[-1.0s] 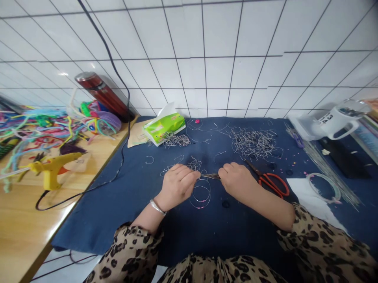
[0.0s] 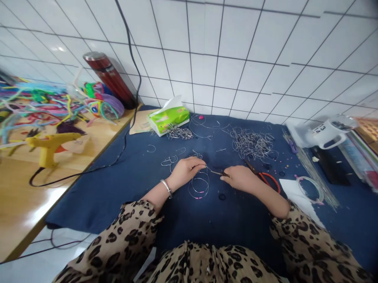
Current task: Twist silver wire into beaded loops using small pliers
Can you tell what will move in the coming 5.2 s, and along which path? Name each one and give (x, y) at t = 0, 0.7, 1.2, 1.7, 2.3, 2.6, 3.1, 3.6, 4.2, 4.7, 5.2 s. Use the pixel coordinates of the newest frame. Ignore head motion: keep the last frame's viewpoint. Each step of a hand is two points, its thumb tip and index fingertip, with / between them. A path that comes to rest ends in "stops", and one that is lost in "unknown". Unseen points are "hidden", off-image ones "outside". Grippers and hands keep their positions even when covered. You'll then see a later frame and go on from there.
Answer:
small pliers: (221, 174) (220, 179) (218, 180) (217, 178) (215, 178) (214, 175) (204, 189) stops
silver wire loop with pink beads: (200, 180) (200, 181) (200, 182) (198, 182) (198, 172) (198, 173) (203, 173) (200, 181) (200, 184) stops
left hand: (204, 167)/(207, 166) (207, 169)/(210, 167) (208, 171)/(211, 170) (207, 168)/(211, 168) (198, 159)/(200, 158) (195, 158)/(197, 159) (204, 164)/(207, 161) (206, 167)/(210, 166) (206, 169)/(209, 169) stops
right hand: (222, 177)/(229, 179) (222, 182)/(227, 182) (220, 183)/(225, 182) (219, 181)/(224, 180) (215, 182)/(222, 182) (210, 180)/(218, 180) (213, 188)/(208, 185) (211, 185)/(210, 187) stops

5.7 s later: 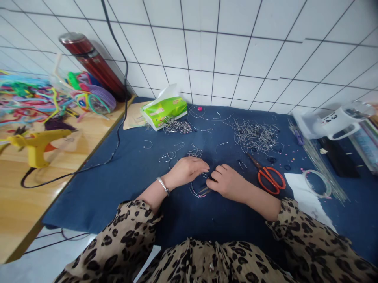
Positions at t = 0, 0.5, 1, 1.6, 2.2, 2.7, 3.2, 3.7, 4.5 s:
small pliers: (206, 189) (206, 189) (209, 185) (208, 174) (208, 173) (200, 164) (203, 157) (210, 154) (209, 153)
silver wire loop with pink beads: (200, 183) (201, 182) (202, 172) (194, 156) (189, 151) (176, 140) (202, 178) (208, 179) (207, 180)
left hand: (205, 170)/(211, 171) (206, 169)/(209, 169) (204, 163)/(206, 166) (191, 151)/(195, 152) (185, 147)/(188, 147) (169, 140)/(173, 139) (196, 162)/(199, 158) (203, 165)/(207, 162) (206, 164)/(209, 164)
right hand: (214, 182)/(211, 183) (214, 182)/(211, 181) (216, 181)/(213, 180) (210, 179)/(214, 179) (212, 177)/(214, 178) (199, 170)/(203, 169) (203, 165)/(205, 165) (212, 164)/(211, 164) (211, 163)/(209, 163)

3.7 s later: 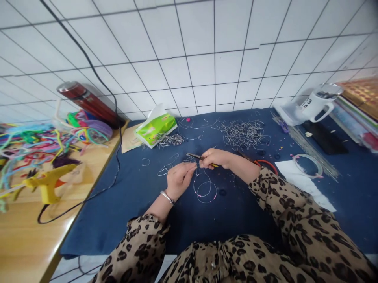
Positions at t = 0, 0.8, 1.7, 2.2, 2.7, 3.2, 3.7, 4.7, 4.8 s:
small pliers: (200, 158) (199, 158) (203, 160) (206, 156) (211, 152) stops
silver wire loop with pink beads: (201, 181) (201, 182) (195, 180) (198, 178) (203, 169) (207, 168) (201, 169) (201, 173) (200, 173)
left hand: (194, 169)/(197, 166) (197, 168)/(199, 167) (194, 167)/(197, 164) (193, 167)/(198, 161) (194, 166)/(194, 156) (198, 167)/(198, 158) (197, 167)/(201, 162) stops
right hand: (203, 167)/(202, 167) (202, 166)/(201, 166) (201, 167)/(202, 167) (202, 164)/(203, 165) (207, 160)/(207, 161) (210, 156)/(210, 156) (208, 157)/(209, 157) stops

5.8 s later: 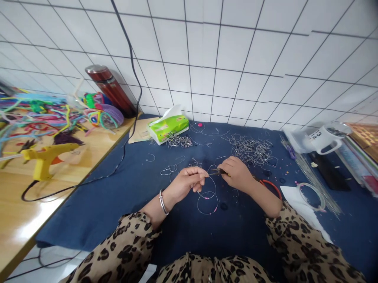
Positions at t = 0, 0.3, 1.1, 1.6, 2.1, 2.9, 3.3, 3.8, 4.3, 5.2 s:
small pliers: (219, 171) (216, 174) (216, 173) (217, 174) (218, 175) (221, 177) (219, 174) (221, 174) (222, 173) (224, 164)
silver wire loop with pink beads: (206, 186) (207, 185) (207, 183) (207, 184) (209, 188) (210, 190) (210, 189) (209, 189) (209, 187) (211, 193)
left hand: (205, 175)/(208, 176) (205, 175)/(208, 176) (205, 174)/(208, 176) (206, 176)/(208, 177) (209, 178)/(209, 183) (210, 180)/(211, 182) (208, 178)/(210, 179) (207, 178)/(209, 179) (207, 176)/(209, 177) (210, 181)/(212, 183)
right hand: (223, 172)/(219, 169) (222, 174)/(218, 171) (225, 171)/(221, 169) (226, 174)/(224, 174) (223, 178)/(223, 178) (226, 180)/(225, 180) (224, 176)/(223, 175) (223, 179)/(221, 179) (219, 181)/(218, 179) (220, 169)/(218, 170)

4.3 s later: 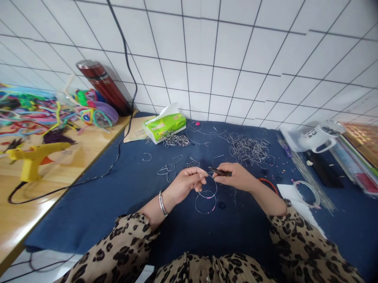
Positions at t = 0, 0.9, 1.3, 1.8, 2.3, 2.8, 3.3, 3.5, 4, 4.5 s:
small pliers: (220, 172) (222, 163) (217, 175) (216, 173) stops
right hand: (217, 180)/(216, 178) (218, 168)/(216, 169) (225, 176)/(224, 175) (223, 174)/(223, 173) (222, 170)/(218, 169) stops

